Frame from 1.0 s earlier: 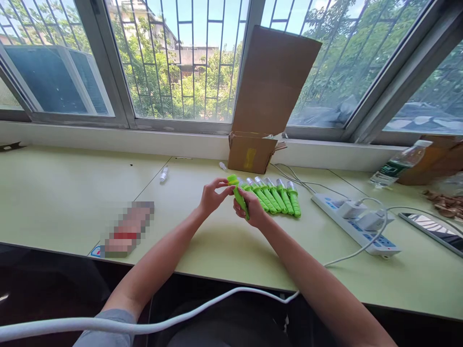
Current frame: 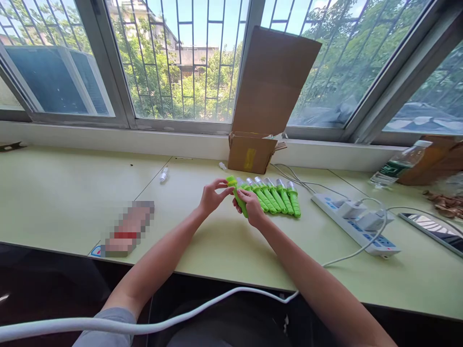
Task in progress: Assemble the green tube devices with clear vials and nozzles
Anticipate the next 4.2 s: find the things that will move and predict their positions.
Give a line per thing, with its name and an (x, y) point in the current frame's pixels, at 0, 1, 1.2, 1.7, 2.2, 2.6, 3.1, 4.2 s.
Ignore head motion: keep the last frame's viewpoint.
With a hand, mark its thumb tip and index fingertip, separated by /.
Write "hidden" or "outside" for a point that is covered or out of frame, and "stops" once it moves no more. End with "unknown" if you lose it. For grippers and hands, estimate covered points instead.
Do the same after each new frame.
left hand: (234, 190)/(229, 185) (235, 191)/(234, 191) (236, 193)/(235, 193) (229, 184)/(231, 187) (230, 185)/(233, 188) (229, 185)/(234, 189) (228, 184)/(232, 185) (231, 194)/(234, 185)
right hand: (237, 190)/(234, 197) (237, 191)/(233, 196) (237, 191)/(236, 200) (236, 191)/(233, 198) (234, 192)/(233, 201) (235, 193)/(234, 201) (232, 194)/(231, 193) (228, 199)/(227, 193)

